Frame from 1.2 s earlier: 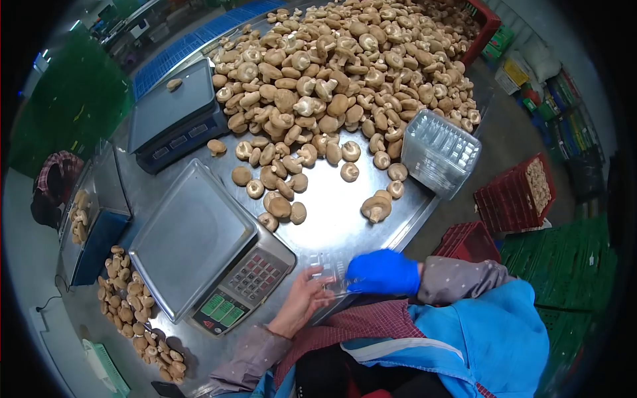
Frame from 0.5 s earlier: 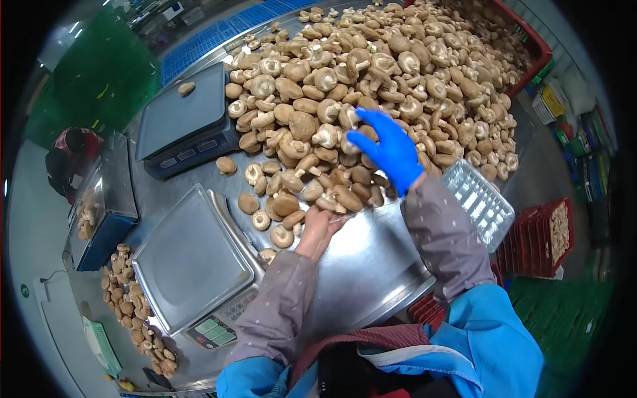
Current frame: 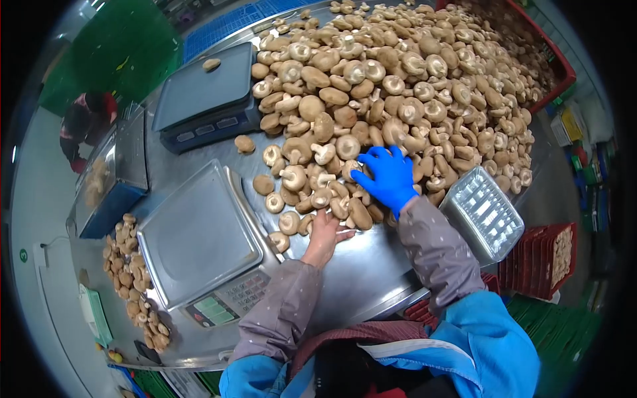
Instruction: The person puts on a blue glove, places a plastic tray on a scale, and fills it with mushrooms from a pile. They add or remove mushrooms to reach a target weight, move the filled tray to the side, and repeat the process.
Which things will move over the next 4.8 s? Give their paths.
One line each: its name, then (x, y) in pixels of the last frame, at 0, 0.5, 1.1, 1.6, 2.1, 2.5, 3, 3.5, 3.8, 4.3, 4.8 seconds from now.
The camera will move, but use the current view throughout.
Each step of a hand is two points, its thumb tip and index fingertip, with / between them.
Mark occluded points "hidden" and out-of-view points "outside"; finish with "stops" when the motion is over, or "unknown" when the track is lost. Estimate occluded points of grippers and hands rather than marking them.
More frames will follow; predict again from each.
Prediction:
clear plastic tray for mushrooms: (338, 207) (347, 252) (203, 250) (191, 253) stops
large round brown mushroom: hidden hidden hidden hidden (319, 194) (246, 205) (172, 256) (187, 250) stops
left hand: (340, 217)/(338, 203) (323, 285)/(317, 250) (189, 288)/(171, 258) (157, 295)/(153, 281) (150, 293)/(147, 282) (148, 287)/(145, 276) (194, 276)/(161, 248) (185, 277)/(162, 250) (145, 283)/(131, 270) (155, 290)/(154, 281) (171, 294)/(174, 288)
right hand: (358, 178)/(364, 154) (402, 183)/(397, 175) (276, 232)/(275, 222) (255, 237)/(256, 231) (330, 230)/(318, 220) (241, 210)/(243, 187) (169, 254)/(159, 232) (179, 171)/(184, 155) (236, 164)/(237, 147) (332, 181)/(327, 166) (263, 208)/(247, 186)

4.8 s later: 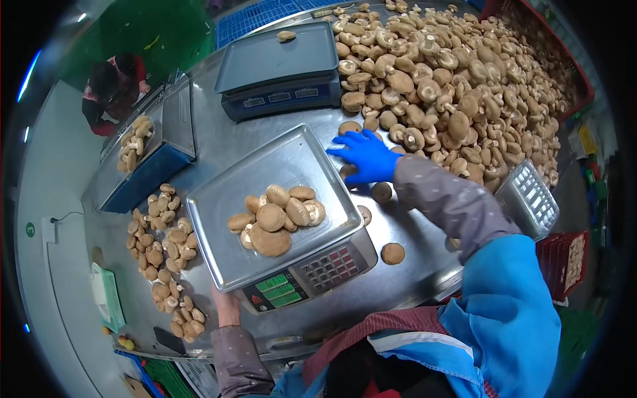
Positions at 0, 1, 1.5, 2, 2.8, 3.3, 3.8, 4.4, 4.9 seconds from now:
clear plastic tray for mushrooms: (276, 219) (276, 219) (276, 219) (276, 219) (298, 180) (203, 273) (207, 270) (202, 277) (202, 277)
silver digital scale with green display: (281, 221) (286, 215) (312, 190) stops
large round brown mushroom: (271, 217) (271, 217) (271, 217) (271, 217) (301, 170) (200, 273) (203, 268) (197, 280) (197, 280)
round brown mushroom: (392, 254) (398, 267) (400, 278) (452, 271) hidden hidden hidden hidden hidden
brown mushroom with pale underside: (363, 215) (391, 243) (395, 255) (438, 246) (423, 250) stops
left hand: (219, 274)/(223, 268) (234, 274)/(236, 272) (259, 248)/(257, 245) (228, 254)/(222, 247) (275, 220)/(259, 201) (205, 308)/(189, 296) (207, 300)/(196, 296) (218, 307)/(207, 304) (253, 291)/(238, 281)
right hand: (352, 178)/(337, 155) (393, 254)/(387, 233) (396, 269)/(406, 241) (437, 256)/(433, 231) (331, 162)/(338, 137) (334, 217)/(323, 191) (492, 184)/(491, 164) (541, 207)/(542, 209) (549, 212)/(551, 219)

